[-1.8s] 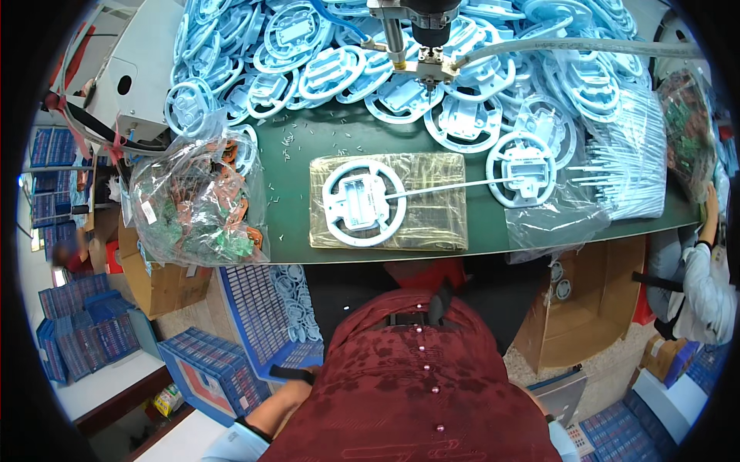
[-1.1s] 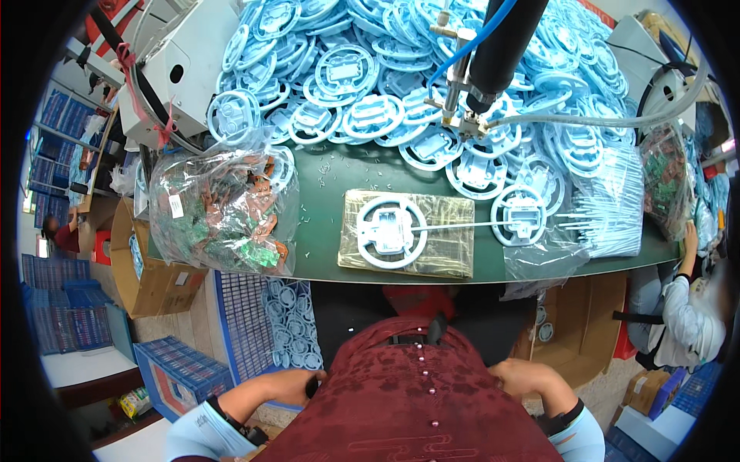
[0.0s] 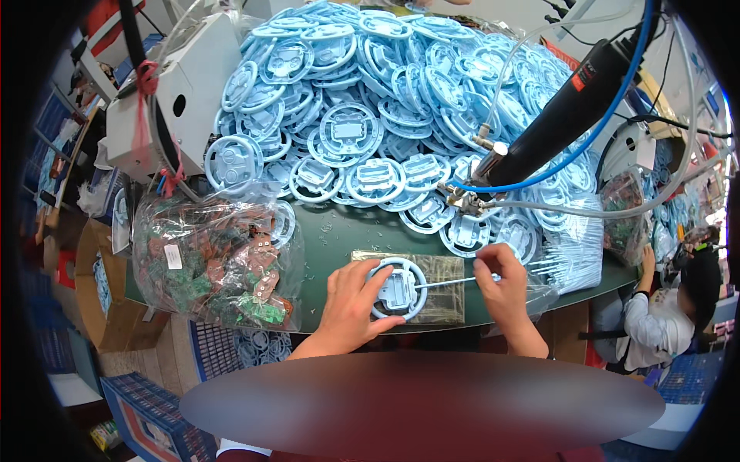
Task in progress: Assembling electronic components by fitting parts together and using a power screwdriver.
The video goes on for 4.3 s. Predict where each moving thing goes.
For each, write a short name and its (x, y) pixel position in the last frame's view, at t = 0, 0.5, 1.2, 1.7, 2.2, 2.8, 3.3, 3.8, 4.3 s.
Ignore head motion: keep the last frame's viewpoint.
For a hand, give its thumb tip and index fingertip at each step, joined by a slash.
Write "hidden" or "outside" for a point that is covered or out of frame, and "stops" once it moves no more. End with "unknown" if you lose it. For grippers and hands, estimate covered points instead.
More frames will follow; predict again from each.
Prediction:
light blue toy steering wheel with antenna: (397, 289) (394, 284) (382, 293) (346, 291) (344, 323) (333, 300) (263, 403) hidden hidden
left hand: (397, 321)/(388, 270) (398, 317)/(384, 266) (382, 320)/(374, 270) (346, 321)/(329, 281) (341, 345)/(336, 335) (309, 308)/(336, 306) (264, 416)/(249, 393) (299, 304)/(294, 285) (253, 264)/(248, 253)
right hand: (479, 262)/(481, 255) (436, 296)/(434, 284) (430, 304)/(424, 295) (448, 337)/(449, 330) (349, 356)/(370, 347) (364, 329)/(370, 309) (384, 225)/(378, 198) (400, 222)/(397, 205) (307, 278)/(293, 265)

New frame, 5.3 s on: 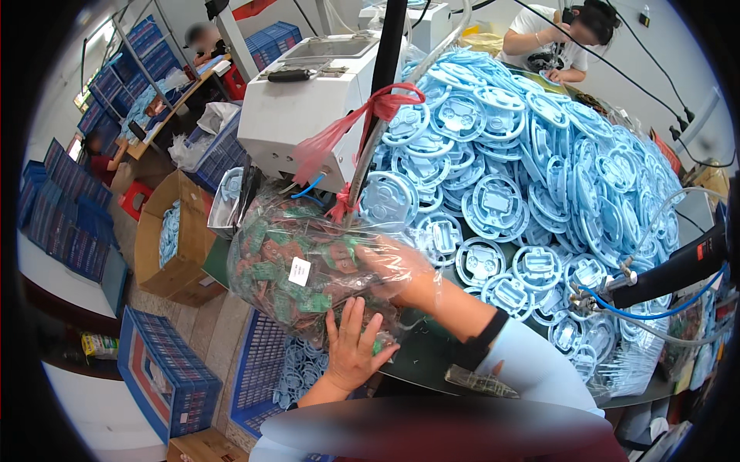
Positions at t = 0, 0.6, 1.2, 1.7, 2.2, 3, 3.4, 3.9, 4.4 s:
light blue wheel back shell: (506, 297) (506, 297) (506, 297) (511, 282) (515, 358) (509, 364) (504, 365) (497, 365) (494, 367)
small brown and green circuit board: hidden hidden hidden hidden (461, 361) (460, 356) (460, 362) (485, 365) (495, 366)
left hand: (394, 349)/(380, 318) (397, 366)/(373, 336) (409, 349)/(399, 323) (422, 339)/(433, 318) (455, 358)/(459, 339) (460, 363)/(461, 355) (451, 362)/(459, 354) (478, 368)/(486, 361) (490, 370)/(499, 364)
right hand: (370, 291)/(352, 242) (358, 296)/(340, 247) (475, 341)/(473, 291) (526, 302)/(532, 286) (537, 363)/(535, 355) (527, 389)/(528, 374) (515, 395)/(516, 380) (507, 400)/(508, 385) (502, 402)/(504, 387)

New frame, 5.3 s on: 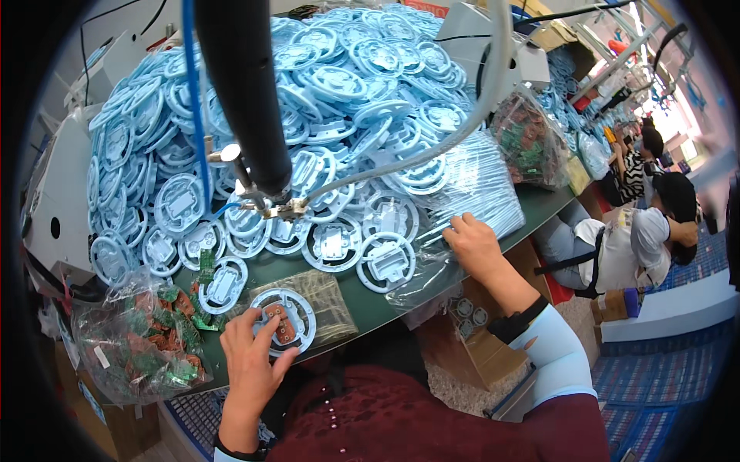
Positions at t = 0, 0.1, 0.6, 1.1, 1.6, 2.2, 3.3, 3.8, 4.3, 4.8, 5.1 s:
black power screwdriver: (245, 87) (245, 87) (245, 87) (245, 87) (245, 87) (245, 87) (245, 87) (245, 87) (245, 87) (274, 104) (238, 179)
thin light blue antenna rod: hidden (423, 236) (341, 305) (337, 302) (335, 305) (329, 307) (335, 305) (334, 307) (345, 302) stops
left hand: (293, 355)/(277, 320) (304, 359)/(280, 319) (311, 349)/(281, 317) (314, 353)/(284, 318) (314, 353)/(286, 319) (315, 354)/(287, 319) (300, 330)/(289, 319) (306, 322)/(291, 325) stops
right hand: (453, 243)/(448, 237) (434, 251)/(428, 245) (344, 310)/(340, 303) (342, 306)/(341, 300) (337, 309)/(335, 302) (342, 298)/(339, 291) (335, 310)/(330, 304) (337, 313)/(328, 306) (342, 221)/(345, 186) (216, 184)/(236, 78) (208, 283)/(199, 156)

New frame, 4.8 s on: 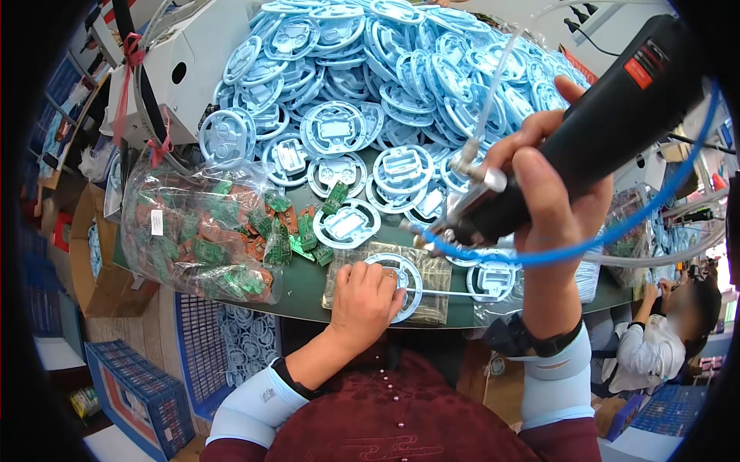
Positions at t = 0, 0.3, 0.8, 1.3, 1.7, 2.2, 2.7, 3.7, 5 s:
black power screwdriver: (584, 139) (572, 176) (569, 191) (619, 177) (540, 151) (540, 149) (525, 150) (559, 220) (551, 222)
light blue wheel back shell: (387, 286) (388, 288) (388, 287) (388, 287) (390, 290) (389, 289) (390, 283) (392, 269) (393, 271)
small brown and green circuit board: hidden hidden hidden (388, 287) (387, 288) (387, 288) (388, 282) (391, 271) (392, 274)
left hand: (399, 295)/(390, 288) (396, 293)/(390, 285) (399, 295)/(389, 287) (392, 310)/(387, 286) (384, 320)/(385, 288) (386, 320)/(385, 289) unknown
right hand: (511, 153)/(544, 87) (472, 225)/(510, 123) (462, 236)/(508, 149) (542, 189)/(575, 98) (462, 175)/(497, 101) (460, 174)/(494, 107) (454, 177)/(488, 108) (480, 231)/(520, 147) (478, 223)/(521, 148)

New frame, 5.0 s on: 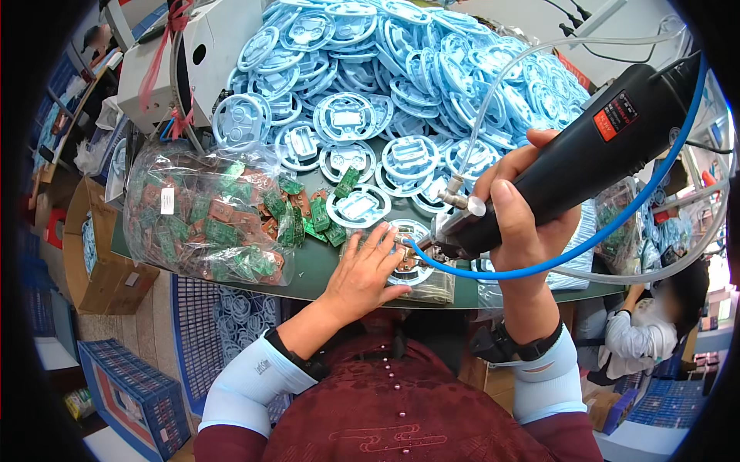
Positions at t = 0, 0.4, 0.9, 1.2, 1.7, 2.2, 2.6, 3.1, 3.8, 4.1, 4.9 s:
black power screwdriver: (561, 167) (602, 160) (576, 102) (558, 98) stops
light blue wheel back shell: (402, 252) (402, 256) (403, 259) (403, 259) (403, 259) (403, 259) (404, 263) (407, 250) (405, 279) stops
light blue wheel front shell: hidden hidden hidden hidden hidden hidden (514, 125) (536, 196) (411, 269) (408, 266) (406, 276)
light blue wheel shell: hidden hidden hidden (375, 86) (345, 117) (337, 148) stops
left hand: (404, 290)/(407, 255) (399, 289)/(401, 251) (357, 169)/(358, 149) (403, 103)/(394, 79) (336, 99)/(325, 92) (349, 178)/(344, 141) (404, 243)/(412, 204) (386, 244)/(385, 213) (380, 276)/(380, 262) stops
right hand: (497, 185)/(528, 126) (517, 178)/(549, 120) (519, 142)/(565, 108) (525, 227)/(558, 201) (529, 231)/(537, 220) (523, 142)/(533, 125) (502, 126)/(505, 125) (555, 204)/(554, 197) (402, 258)/(385, 240) (403, 305)/(421, 232) (426, 310)/(389, 248)

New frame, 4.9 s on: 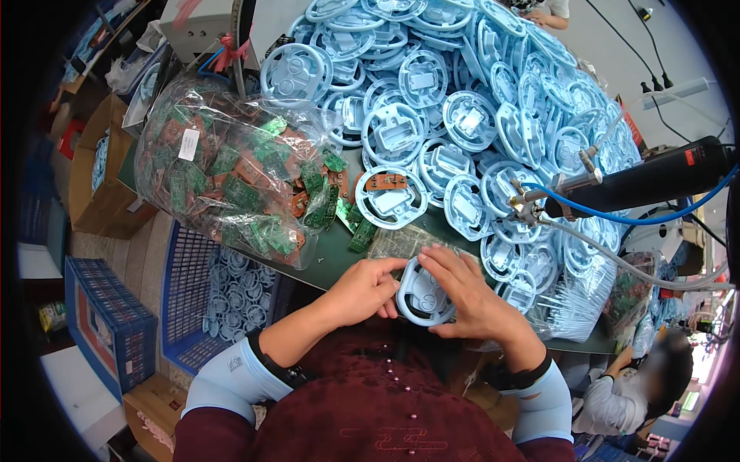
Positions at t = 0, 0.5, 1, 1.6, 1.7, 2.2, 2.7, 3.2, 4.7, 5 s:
black power screwdriver: (642, 182) (642, 182) (648, 166) (662, 215) (659, 215) (651, 219) (690, 216) (627, 188) (700, 269) (672, 279)
light blue wheel back shell: (428, 293) (422, 295) (445, 271) (423, 282) stops
thin light blue antenna rod: hidden hidden hidden (474, 314) (474, 314) (474, 314) (475, 314) (472, 310) (474, 297) hidden
light blue wheel front shell: (428, 289) (422, 293) (444, 268) (422, 284) (422, 285) (423, 285) (421, 285) (422, 285) (421, 274) (419, 279)
left hand: (397, 282)/(408, 264) (405, 284)/(407, 269) (408, 275)/(420, 257) (401, 283)/(416, 271) (402, 283)/(417, 270) (402, 284)/(415, 270) (409, 301)/(412, 251) (409, 301)/(406, 249) (418, 305)/(432, 253) (412, 307)/(426, 254)
right hand: (437, 328)/(421, 258) (427, 331)/(413, 266) (610, 209)/(646, 192) (601, 212)/(622, 150) (593, 212)/(617, 153) (576, 218)/(602, 168) (641, 199)/(657, 137) (533, 190)/(573, 134) (646, 244)/(668, 185) (560, 276)/(615, 211)

